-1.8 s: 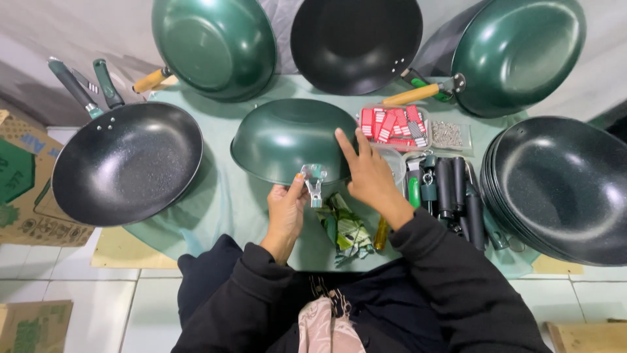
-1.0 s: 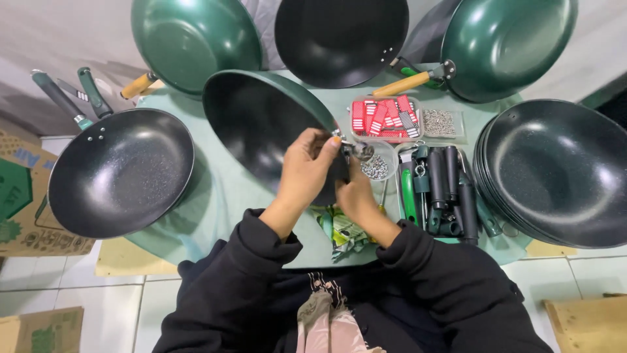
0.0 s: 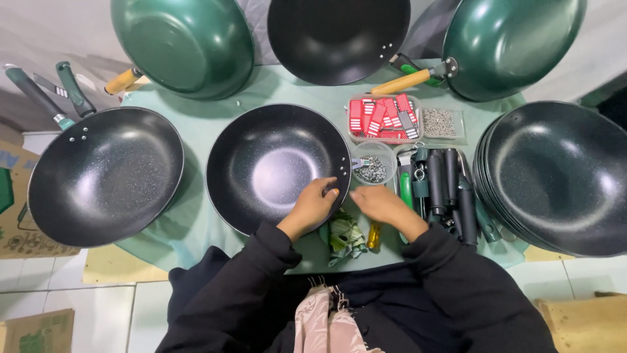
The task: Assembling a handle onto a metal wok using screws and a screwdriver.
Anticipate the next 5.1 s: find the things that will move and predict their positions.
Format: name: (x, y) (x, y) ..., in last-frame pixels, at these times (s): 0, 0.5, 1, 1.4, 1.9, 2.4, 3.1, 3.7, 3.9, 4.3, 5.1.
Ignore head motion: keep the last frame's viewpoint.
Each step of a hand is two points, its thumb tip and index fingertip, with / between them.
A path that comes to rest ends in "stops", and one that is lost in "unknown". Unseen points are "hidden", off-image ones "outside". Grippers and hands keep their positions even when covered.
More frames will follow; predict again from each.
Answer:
yellow-handled screwdriver: (375, 226) (370, 226) (353, 238) (309, 175) (298, 161) (306, 161) stops
left hand: (336, 191)/(335, 180) (346, 201)/(347, 188) (370, 207)/(362, 201) (319, 184)/(316, 173) (306, 175)/(298, 169) (304, 175)/(297, 168) (297, 173)/(295, 162) (297, 180)/(296, 168) (295, 179)/(295, 165) stops
right hand: (355, 194)/(361, 203) (360, 225)/(365, 224) (360, 200)/(357, 195) (372, 142)/(362, 127) (357, 154)/(353, 149) (358, 156)/(354, 150) (358, 156)/(353, 151) (358, 161)/(356, 157) stops

